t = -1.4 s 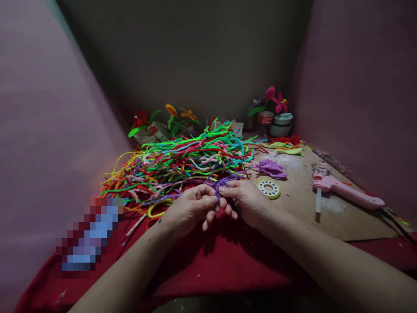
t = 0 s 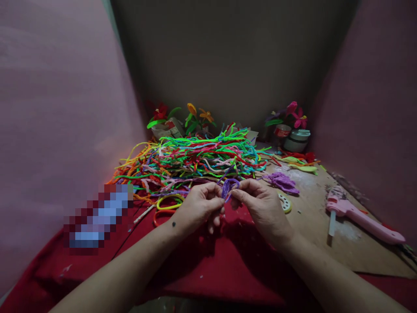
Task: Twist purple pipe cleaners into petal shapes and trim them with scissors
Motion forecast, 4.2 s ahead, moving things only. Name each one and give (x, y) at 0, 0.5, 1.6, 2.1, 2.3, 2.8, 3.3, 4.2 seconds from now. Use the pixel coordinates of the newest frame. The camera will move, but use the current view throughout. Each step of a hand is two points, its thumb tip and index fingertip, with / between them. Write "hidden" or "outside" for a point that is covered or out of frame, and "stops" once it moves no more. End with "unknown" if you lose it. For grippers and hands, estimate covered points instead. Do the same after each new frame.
purple pipe cleaner petal: (227, 187) (228, 190) (232, 202) (232, 201) (233, 200) (231, 187) (222, 205) (221, 205)
left hand: (229, 201)/(225, 200) (232, 205)/(227, 204) (227, 209)/(225, 210) (231, 209)/(228, 214) (233, 209)/(227, 216) (230, 200)/(223, 209) (227, 199)/(228, 201) (227, 192)/(218, 202)
right hand: (233, 189)/(236, 195) (235, 196)/(234, 200) (234, 187)/(233, 197) (233, 188)/(232, 196) (235, 187)/(236, 195) (229, 195)/(231, 206) (221, 206)/(222, 218) (222, 211)/(224, 221)

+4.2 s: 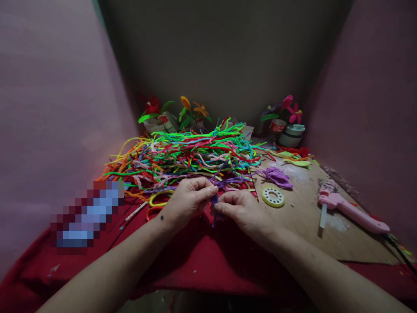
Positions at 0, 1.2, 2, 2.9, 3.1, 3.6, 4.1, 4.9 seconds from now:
purple pipe cleaner petal: (214, 201) (212, 200) (214, 204) (215, 206) (216, 204) (225, 185) (231, 178) (232, 178)
left hand: (220, 188)/(212, 198) (215, 186)/(211, 194) (219, 192)/(216, 199) (218, 191)/(215, 199) (219, 190)/(215, 196) (219, 199)/(212, 207) (230, 192)/(228, 193) (222, 186)/(220, 191)
right hand: (215, 207)/(218, 217) (219, 205)/(211, 207) (212, 205)/(220, 215) (212, 206)/(219, 216) (212, 205)/(220, 215) (222, 189)/(230, 200) (229, 180)/(232, 189) (231, 181)/(235, 191)

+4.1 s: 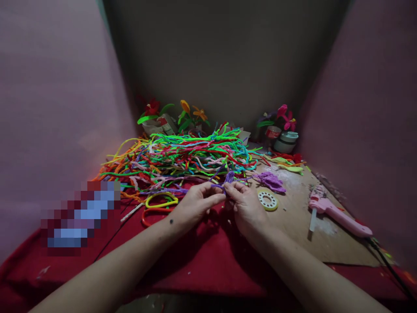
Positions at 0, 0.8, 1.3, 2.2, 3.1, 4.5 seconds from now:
purple pipe cleaner petal: (227, 181) (228, 181) (221, 187) (214, 200) (218, 206) (219, 190)
left hand: (225, 195)/(223, 196) (218, 189)/(216, 193) (217, 189)/(214, 190) (216, 198)/(216, 198) (219, 192)/(218, 198) (212, 190)/(212, 193)
right hand: (225, 183)/(228, 192) (227, 184)/(230, 194) (219, 194)/(226, 204) (213, 211)/(221, 216) (213, 206)/(222, 216) (221, 193)/(221, 196)

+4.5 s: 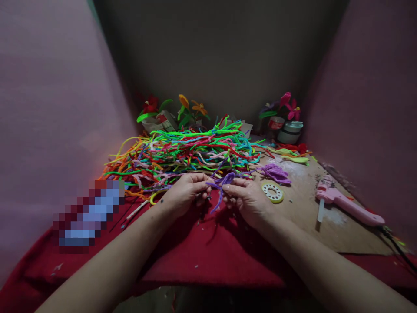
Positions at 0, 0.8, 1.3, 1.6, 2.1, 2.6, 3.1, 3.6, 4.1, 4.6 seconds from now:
purple pipe cleaner petal: (222, 184) (230, 184) (227, 183) (229, 184) (225, 186) (230, 182) (234, 181) (229, 181) (235, 177) (279, 174)
left hand: (216, 184)/(215, 187) (220, 190)/(223, 192) (224, 191)/(223, 198) (220, 195)/(217, 200) (215, 180)/(217, 189) (221, 195)/(222, 208) (221, 190)/(224, 199) (225, 193)/(219, 201) (222, 182)/(218, 192) (274, 176)/(270, 180)
right hand: (224, 187)/(225, 190) (225, 188)/(231, 196) (226, 186)/(224, 191) (225, 190)/(229, 197) (225, 190)/(230, 196) (223, 190)/(223, 193) (230, 181)/(228, 195) (233, 175)/(226, 178) (239, 180)/(226, 175) (219, 211)/(214, 217)

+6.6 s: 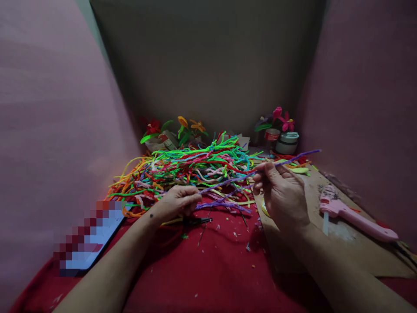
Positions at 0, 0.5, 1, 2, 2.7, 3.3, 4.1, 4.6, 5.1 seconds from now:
long purple pipe cleaner: (251, 174) (244, 166) (244, 186) (255, 177) (247, 183) (244, 185) (240, 188) (236, 190) (235, 192)
scissors with yellow and orange handles: (182, 223) (182, 223) (182, 223) (178, 226) (184, 216) (201, 215) (200, 215) stops
left hand: (202, 196)/(196, 207) (200, 192)/(197, 205) (217, 205)/(218, 214) (176, 227)/(177, 230) (185, 224)/(180, 222) (187, 222)/(192, 221) (183, 225)/(188, 228) (183, 227)/(187, 226) unknown
right hand: (265, 163)/(259, 169) (238, 182)/(237, 175) (222, 196)/(221, 205) (229, 193)/(231, 198) (236, 187)/(234, 199) (234, 192)/(235, 203) (232, 194)/(232, 206) (229, 197)/(231, 210) (229, 201)/(230, 210)

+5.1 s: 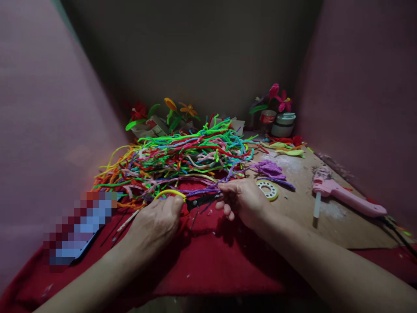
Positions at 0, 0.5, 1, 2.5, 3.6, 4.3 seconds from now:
scissors with yellow and orange handles: (188, 204) (189, 207) (190, 208) (191, 211) (194, 209) (202, 218)
right hand: (219, 186)/(220, 195) (217, 183)/(214, 186) (217, 191)/(220, 194) (217, 197)/(219, 201) (222, 194)/(223, 195) (224, 187)/(227, 191)

